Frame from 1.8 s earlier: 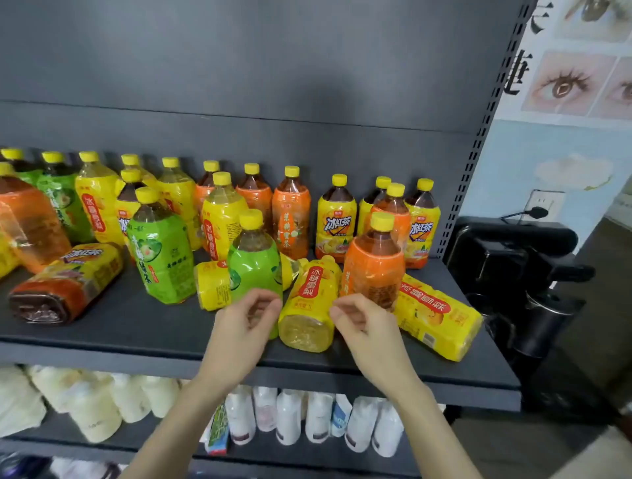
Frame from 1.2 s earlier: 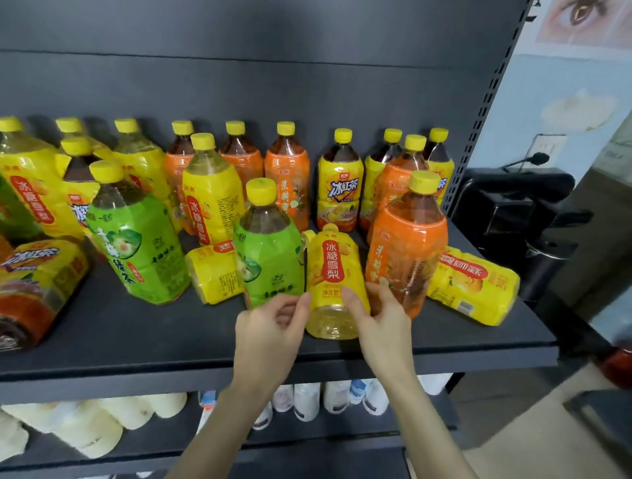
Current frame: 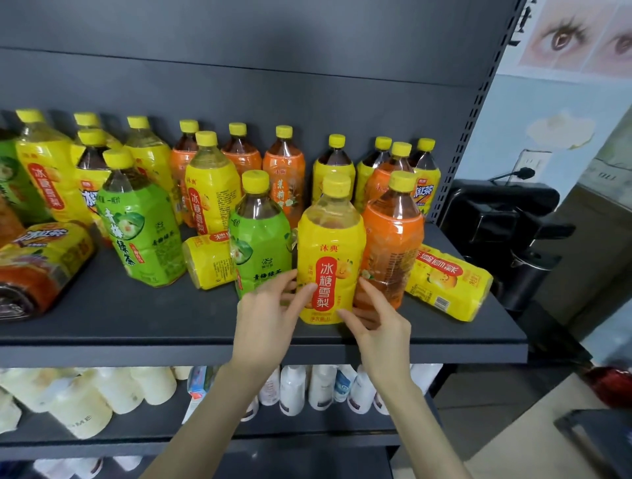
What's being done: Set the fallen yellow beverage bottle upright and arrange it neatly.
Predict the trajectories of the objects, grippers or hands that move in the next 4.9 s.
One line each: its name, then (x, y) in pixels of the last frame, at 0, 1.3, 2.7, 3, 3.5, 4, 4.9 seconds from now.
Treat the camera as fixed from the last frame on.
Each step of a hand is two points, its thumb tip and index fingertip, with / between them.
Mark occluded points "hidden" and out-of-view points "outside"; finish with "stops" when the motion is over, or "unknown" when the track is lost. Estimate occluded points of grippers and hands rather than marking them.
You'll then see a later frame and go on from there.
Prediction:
yellow pear drink bottle: (330, 257) (326, 243) stops
yellow pear drink bottle: (446, 281) (442, 277) (451, 240) (448, 246) stops
left hand: (313, 281)/(298, 262) (422, 302)/(425, 308) (442, 261)/(421, 228) (447, 287)/(441, 274) (313, 330)/(319, 323) (157, 312)/(160, 304) (206, 245)/(197, 225)
right hand: (338, 309)/(357, 274) (462, 268)/(469, 253) (437, 293)/(456, 251) (469, 297)/(467, 278) (384, 311)/(378, 304) (237, 302)/(241, 288) (239, 284)/(287, 248)

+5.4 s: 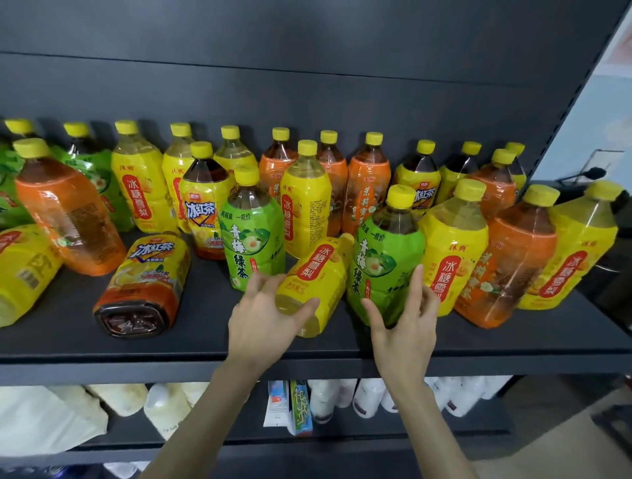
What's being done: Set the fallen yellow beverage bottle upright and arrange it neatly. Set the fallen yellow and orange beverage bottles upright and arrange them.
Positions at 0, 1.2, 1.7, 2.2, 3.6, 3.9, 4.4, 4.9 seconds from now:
yellow pear drink bottle: (316, 282) (305, 267) (312, 253) (316, 258) stops
yellow-label iced tea bottle: (146, 282) (146, 282) (146, 282) (146, 282) (146, 245) (155, 235) stops
left hand: (320, 295)/(286, 273) (300, 313)/(287, 283) (303, 306)/(284, 267) (232, 315)/(235, 310) (120, 245)/(114, 211) (126, 253)/(113, 212) (65, 261)/(71, 257) outside
right hand: (363, 298)/(418, 262) (316, 286)/(336, 242) (322, 286)/(341, 241) (298, 298)/(295, 291) (146, 273)/(168, 227) (157, 275)/(176, 224) (137, 268)/(145, 257) outside/(2, 258)

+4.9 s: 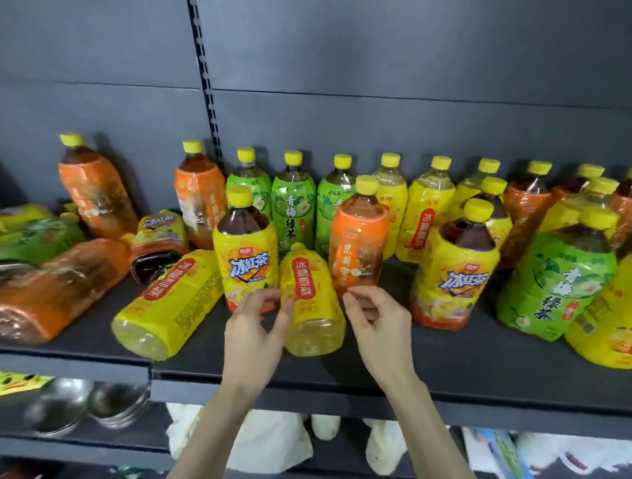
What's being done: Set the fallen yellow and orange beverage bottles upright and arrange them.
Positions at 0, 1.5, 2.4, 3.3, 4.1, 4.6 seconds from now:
yellow pear drink bottle: (310, 300) (324, 271) (337, 277) stops
yellow pear drink bottle: (172, 301) (172, 301) (172, 301) (161, 287) (178, 254) (172, 253)
left hand: (290, 298)/(285, 291) (297, 314)/(291, 277) (146, 287)/(143, 280) (124, 303)/(151, 288) (157, 296)/(162, 253) (79, 280)/(88, 272)
right hand: (347, 295)/(345, 290) (327, 304)/(345, 268) (213, 290)/(213, 282) (165, 280)/(185, 276) (169, 285)/(199, 246) (153, 292)/(162, 287)

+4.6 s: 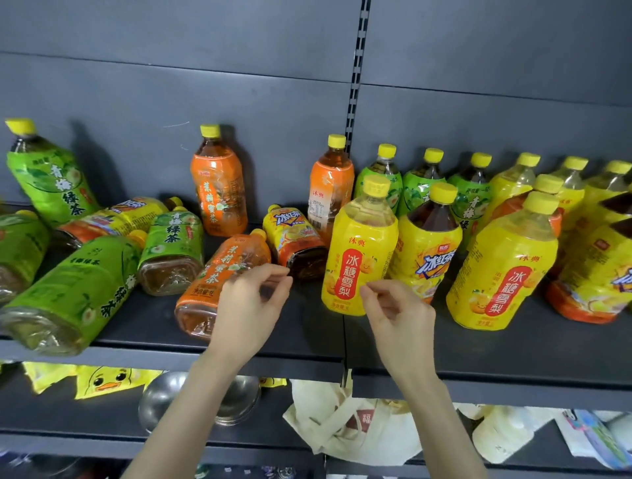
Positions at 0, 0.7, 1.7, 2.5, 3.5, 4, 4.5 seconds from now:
orange jasmine tea bottle: (221, 279) (231, 284) (231, 258) (225, 210) (225, 209) (226, 204) (226, 204)
yellow-label iced tea bottle: (294, 240) (294, 240) (294, 240) (294, 240) (272, 250) (270, 266) (269, 269)
left hand: (287, 276)/(289, 268) (208, 266)/(206, 289) (205, 220)/(212, 222) (213, 201)/(207, 169) (214, 200)/(204, 172) (228, 242)/(229, 244) (256, 239)/(252, 247)
right hand: (363, 288)/(364, 284) (240, 256)/(262, 253) (239, 256)/(251, 226) (229, 228)/(248, 190) (255, 246)/(301, 232) (267, 261)/(292, 254) (259, 293)/(288, 269)

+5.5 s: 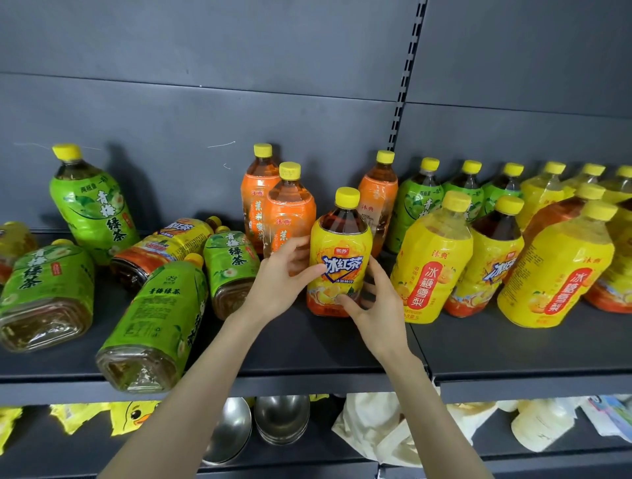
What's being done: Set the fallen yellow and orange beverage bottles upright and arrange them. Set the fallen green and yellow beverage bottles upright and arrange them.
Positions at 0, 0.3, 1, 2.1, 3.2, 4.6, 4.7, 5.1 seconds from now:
green plum tea bottle: (232, 269) (232, 269) (211, 266) (226, 257) (227, 236) (237, 227) stops
green plum tea bottle: (158, 322) (158, 322) (158, 322) (158, 322) (158, 322) (156, 320) (151, 314) (152, 274)
left hand: (324, 264)/(316, 237) (295, 270)/(293, 260) (178, 247)/(178, 245) (225, 227)/(223, 211) (212, 235)/(208, 194) (127, 285)/(156, 298) (128, 281)/(159, 292) (138, 262)/(137, 249)
right hand: (335, 296)/(364, 253) (346, 284)/(350, 274) (227, 254)/(241, 251) (228, 273)/(249, 258) (231, 278)/(253, 257) (161, 307)/(184, 287) (154, 307)/(178, 281) (177, 279)/(189, 247)

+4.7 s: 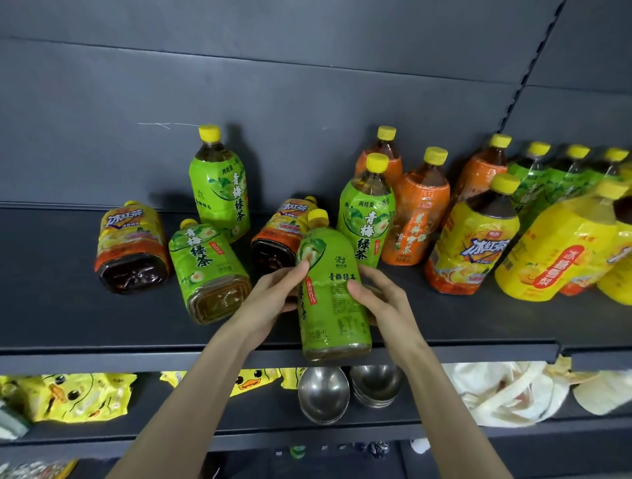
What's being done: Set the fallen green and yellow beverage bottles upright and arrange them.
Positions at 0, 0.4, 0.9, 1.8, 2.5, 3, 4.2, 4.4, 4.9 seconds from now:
green plum tea bottle: (331, 290) (329, 254) (333, 248) stops
yellow-label iced tea bottle: (283, 232) (283, 232) (283, 232) (283, 232) (283, 232) (275, 223) (257, 216) (256, 207) (251, 201)
left hand: (314, 260)/(319, 270) (329, 243)/(305, 230) (329, 252)/(312, 227) (306, 256)/(303, 247) (202, 241)/(202, 240) (249, 212)/(252, 219) (250, 205)/(250, 208) (245, 205)/(245, 189) (230, 214)/(223, 193)
right hand: (348, 284)/(346, 261) (352, 259)/(352, 229) (340, 290)/(359, 233) (352, 282)/(355, 263) (256, 257)/(254, 253) (264, 225)/(280, 214) (248, 241)/(283, 208) (244, 245)/(274, 196) (248, 242)/(274, 191)

